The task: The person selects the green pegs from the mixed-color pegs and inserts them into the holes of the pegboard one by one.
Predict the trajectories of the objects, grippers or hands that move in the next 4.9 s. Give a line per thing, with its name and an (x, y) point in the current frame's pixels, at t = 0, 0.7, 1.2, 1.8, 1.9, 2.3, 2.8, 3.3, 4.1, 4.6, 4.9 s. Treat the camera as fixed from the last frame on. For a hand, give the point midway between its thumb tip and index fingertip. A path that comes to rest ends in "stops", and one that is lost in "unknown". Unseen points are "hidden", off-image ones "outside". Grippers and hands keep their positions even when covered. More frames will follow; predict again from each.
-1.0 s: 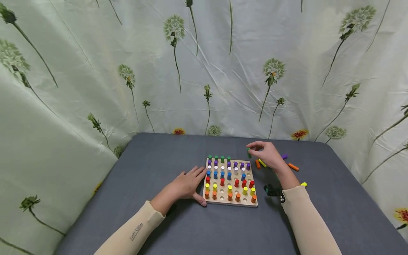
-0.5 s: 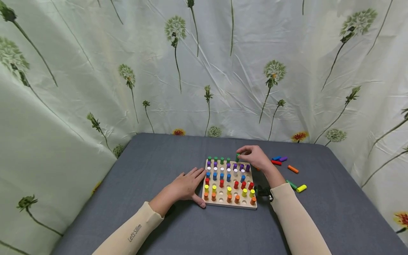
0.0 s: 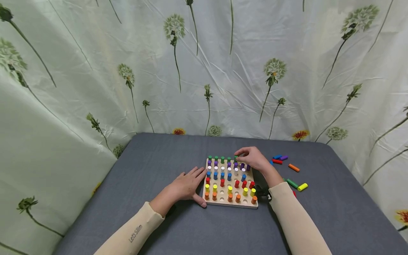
green wooden peg: (293, 183) (293, 183) (293, 183) (293, 183) (293, 183) (293, 183) (293, 183) (293, 183) (293, 182) (276, 158) (263, 152)
right hand: (234, 158) (233, 161) (237, 158) (257, 153) (263, 153) (276, 156) (289, 168) (290, 178) (289, 178) (273, 157) (261, 150)

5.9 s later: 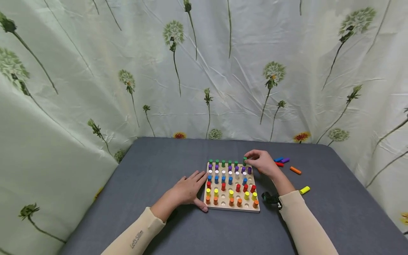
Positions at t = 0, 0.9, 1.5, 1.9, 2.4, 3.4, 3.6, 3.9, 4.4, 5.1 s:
green wooden peg: (285, 186) (285, 186) (285, 186) (285, 186) (285, 186) (285, 186) (285, 186) (286, 187) (287, 186) (268, 162)
right hand: (244, 160) (242, 163) (242, 164) (244, 162) (258, 155) (289, 172) (288, 179) (286, 183) (284, 182) (265, 161)

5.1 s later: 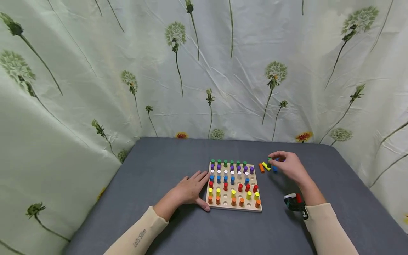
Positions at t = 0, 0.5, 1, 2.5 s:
green wooden peg: (270, 162) (256, 162) (251, 163) hidden
right hand: (267, 161) (254, 161) (250, 164) unknown

